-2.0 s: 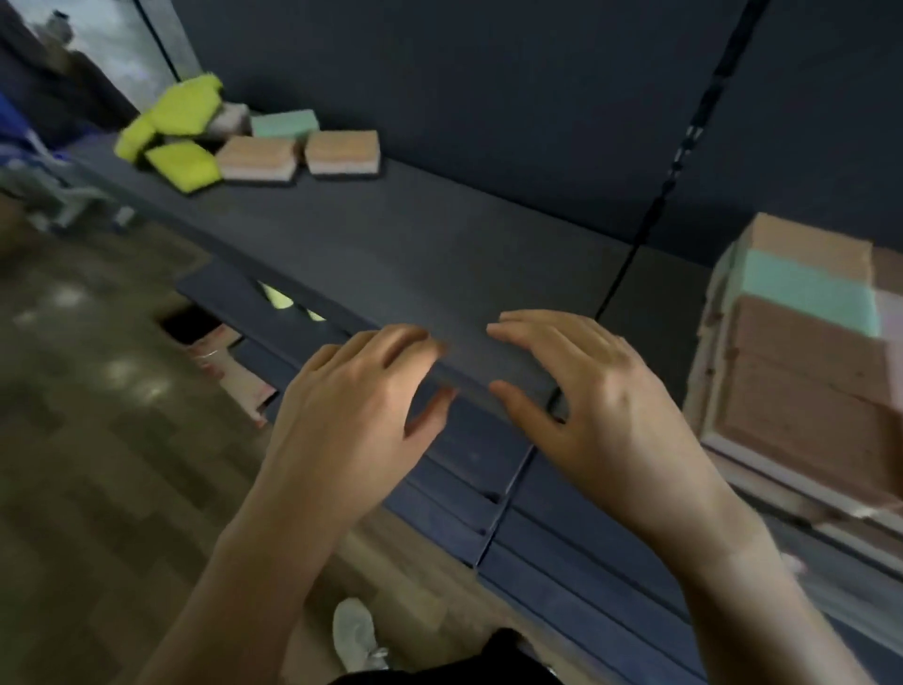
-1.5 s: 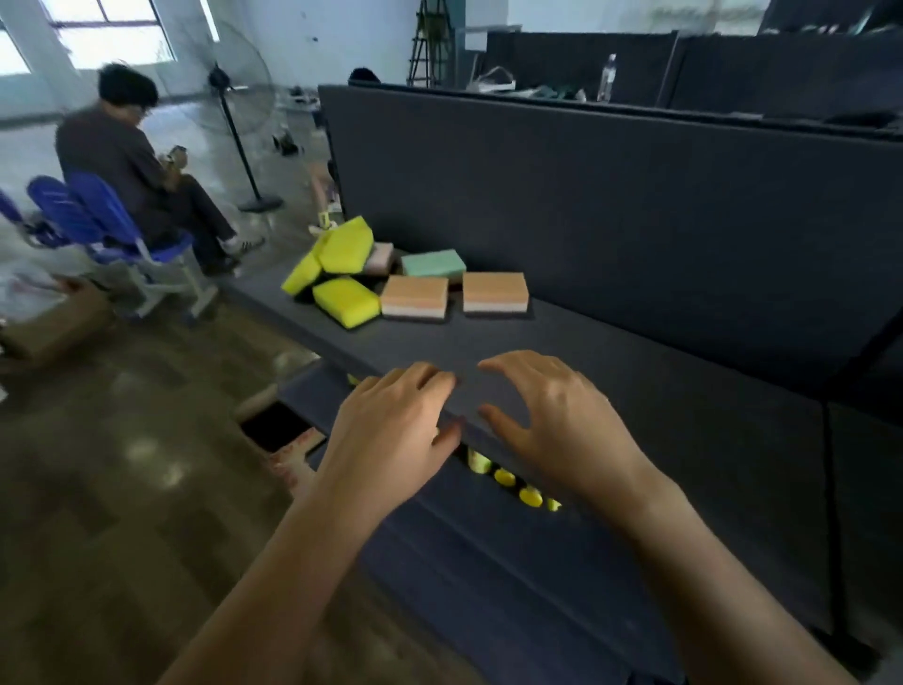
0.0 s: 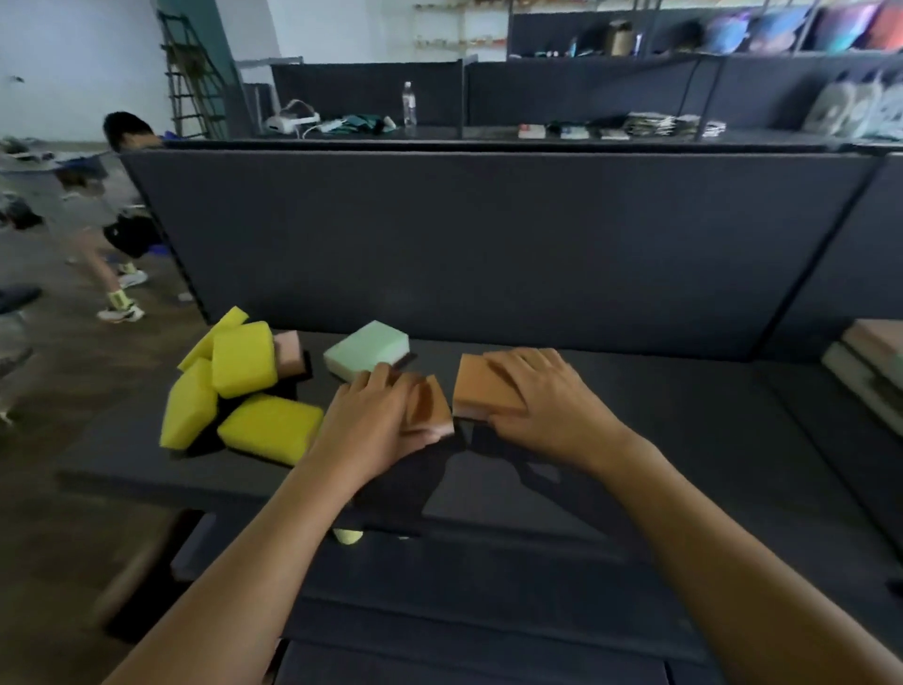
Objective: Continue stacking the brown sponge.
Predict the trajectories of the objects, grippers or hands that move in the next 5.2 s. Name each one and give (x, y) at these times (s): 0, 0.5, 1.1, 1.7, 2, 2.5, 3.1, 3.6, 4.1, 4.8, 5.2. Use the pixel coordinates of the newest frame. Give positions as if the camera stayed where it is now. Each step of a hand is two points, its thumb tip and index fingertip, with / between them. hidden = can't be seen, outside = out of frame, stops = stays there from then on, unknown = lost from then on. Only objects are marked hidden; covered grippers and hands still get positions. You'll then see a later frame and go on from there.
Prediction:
orange-brown sponge: (420, 407) (729, 521) outside outside outside outside outside outside outside outside outside
orange-brown sponge: (488, 387) (839, 529) outside outside outside outside outside outside outside outside outside
left hand: (437, 432)/(420, 377) (744, 572)/(724, 481) outside outside outside outside outside outside outside outside outside
right hand: (493, 414)/(487, 354) (836, 589)/(858, 489) outside outside outside outside outside outside outside outside outside

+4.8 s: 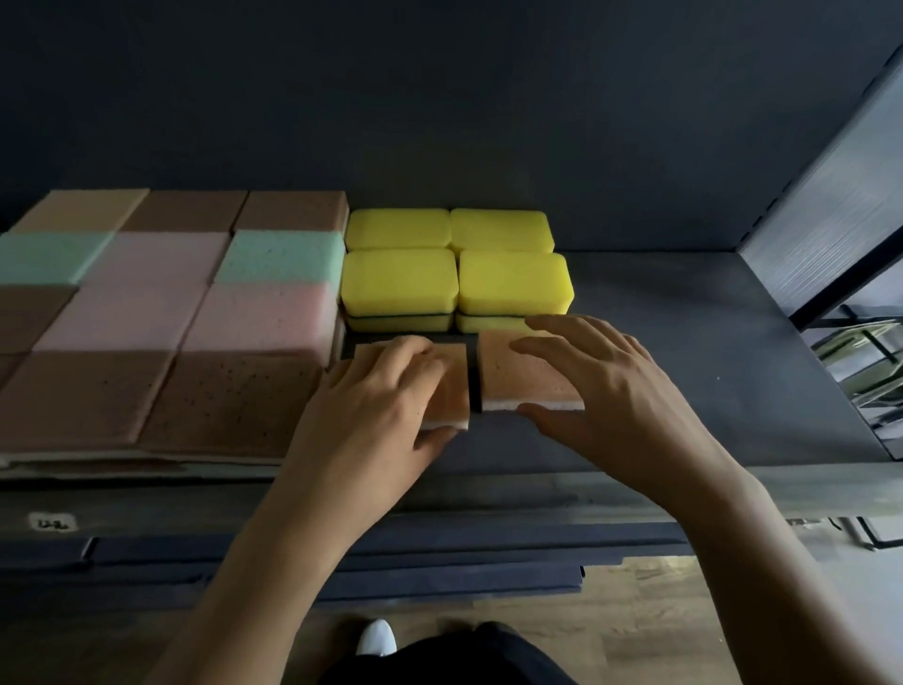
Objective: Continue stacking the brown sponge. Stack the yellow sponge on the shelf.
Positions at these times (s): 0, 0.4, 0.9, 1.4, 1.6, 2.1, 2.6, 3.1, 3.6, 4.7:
orange-brown sponge: (416, 384) (408, 375) (400, 350) (399, 343) (396, 354) stops
orange-brown sponge: (531, 370) (528, 369) (509, 350) (506, 346) (512, 350) stops
left hand: (450, 437)/(439, 369) (416, 432)/(441, 380) (402, 410)/(438, 353) (415, 396)/(440, 347) (416, 420)/(438, 357) (278, 490)/(277, 394) (183, 467)/(209, 388) outside outside outside
right hand: (524, 413)/(516, 341) (520, 399)/(505, 357) (506, 379)/(483, 349) (501, 381)/(480, 340) (501, 393)/(488, 332) (359, 430)/(346, 368) (270, 461)/(260, 377) (30, 516)/(19, 442) outside outside

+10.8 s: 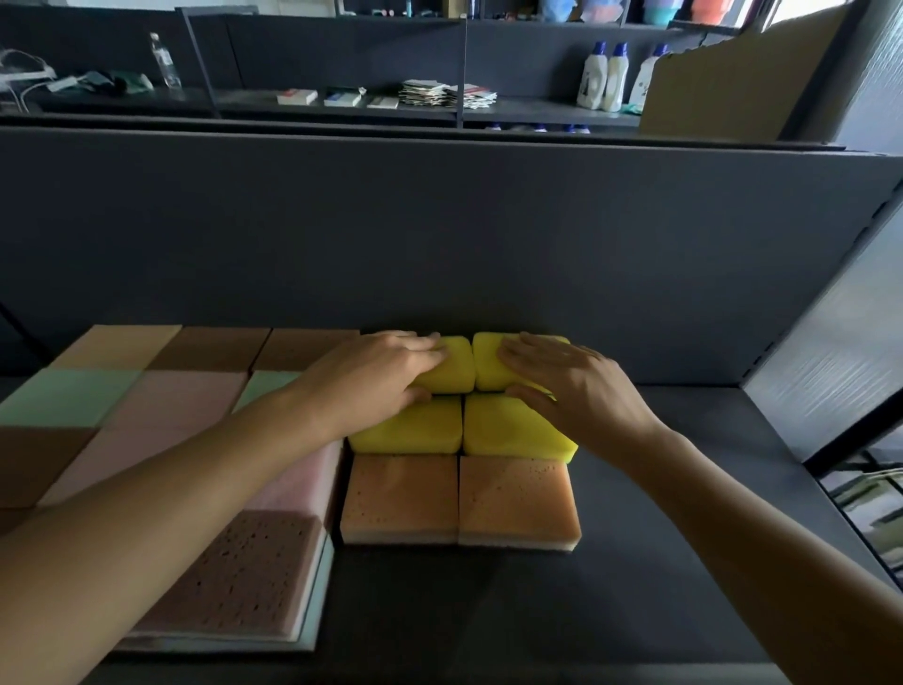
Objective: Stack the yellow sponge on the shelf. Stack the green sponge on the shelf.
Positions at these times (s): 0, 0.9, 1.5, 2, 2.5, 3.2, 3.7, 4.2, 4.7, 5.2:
yellow scouring sponge: (430, 364) (428, 353) (424, 351) (424, 356) (408, 353) stops
left hand: (432, 388)/(455, 338) (426, 378)/(446, 333) (432, 369)/(446, 331) (437, 373)/(449, 335) (345, 469)/(361, 414) outside unknown
right hand: (515, 389)/(506, 351) (501, 374)/(487, 348) (488, 367)/(472, 346) (480, 388)/(470, 355) (393, 442)/(388, 409) outside outside outside outside outside

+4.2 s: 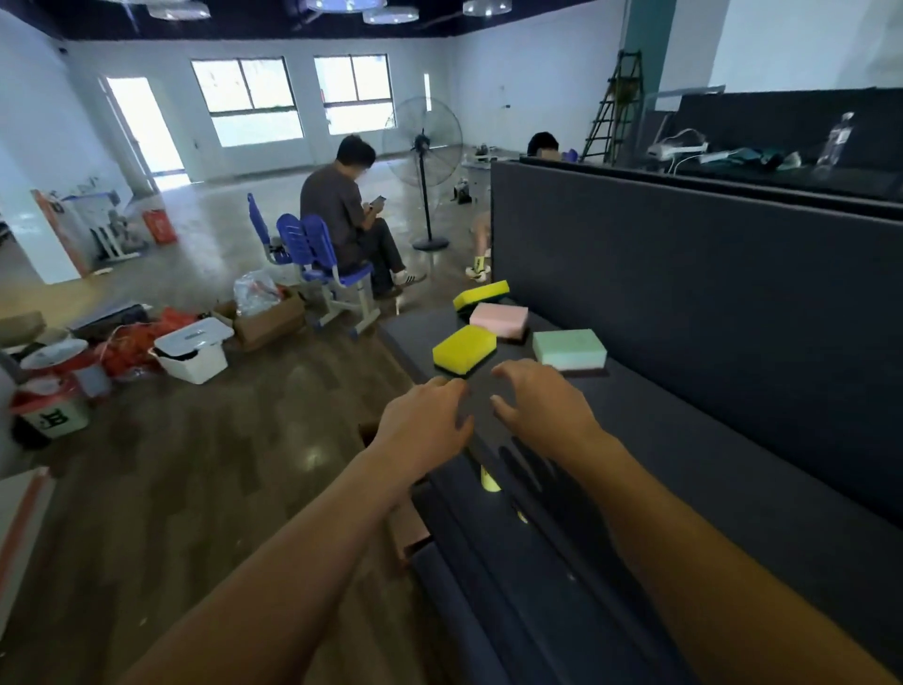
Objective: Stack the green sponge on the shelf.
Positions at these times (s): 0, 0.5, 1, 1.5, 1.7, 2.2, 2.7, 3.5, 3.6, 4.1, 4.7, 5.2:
yellow scouring sponge: (464, 349) (476, 340) (494, 351) (543, 403) (587, 463) outside hidden hidden hidden hidden hidden hidden
mint green sponge: (569, 349) (569, 349) (553, 354) (606, 423) (674, 527) hidden hidden hidden hidden hidden hidden hidden
left hand: (473, 415)/(469, 388) (492, 342)/(468, 319) (494, 360)/(495, 332) (533, 416)/(565, 371) (571, 484)/(625, 428) outside unknown
right hand: (492, 396)/(497, 369) (499, 352)/(504, 327) (548, 371)/(556, 320) (569, 431)/(633, 389) (632, 542)/(715, 489) unknown

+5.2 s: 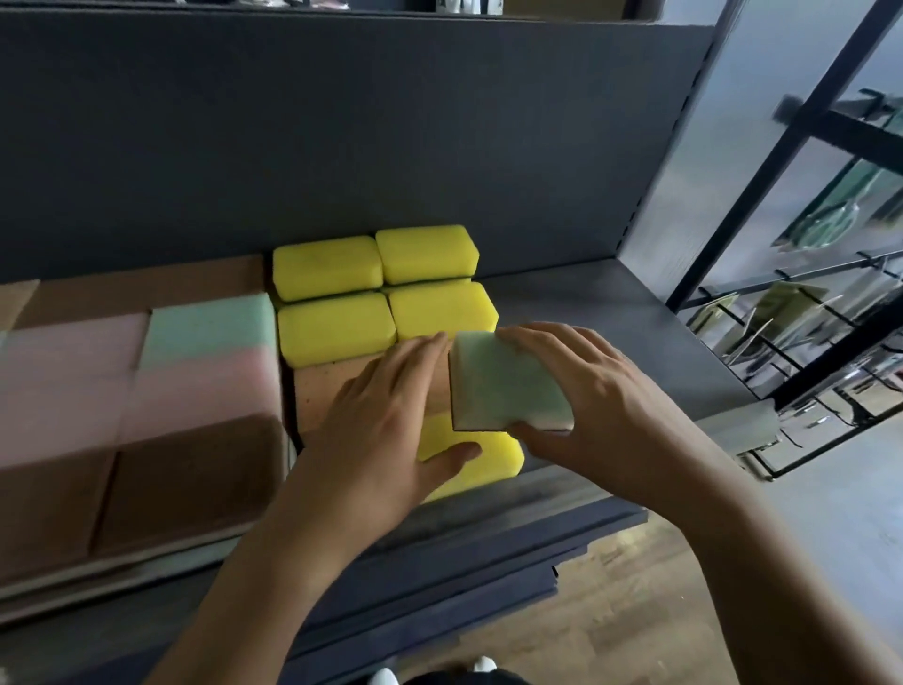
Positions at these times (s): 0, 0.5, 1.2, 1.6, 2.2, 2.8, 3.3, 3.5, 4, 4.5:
mint green sponge: (508, 383) (401, 400) (357, 376) (336, 376) stops
left hand: (482, 445)/(447, 329) (383, 464)/(370, 342) (274, 431)/(268, 360) (274, 434)/(269, 374) (274, 437)/(269, 381) (370, 439)/(372, 388) (445, 511)/(428, 455) (450, 501)/(434, 447) (455, 499)/(441, 452) (467, 493)/(454, 435)
right hand: (503, 430)/(502, 333) (396, 453)/(382, 362) (354, 417)/(337, 346) (331, 417)/(311, 349) (338, 422)/(306, 347) (426, 433)/(416, 371) (475, 486)/(463, 414) (478, 484)/(466, 417) (485, 490)/(473, 415) (479, 489)/(463, 400)

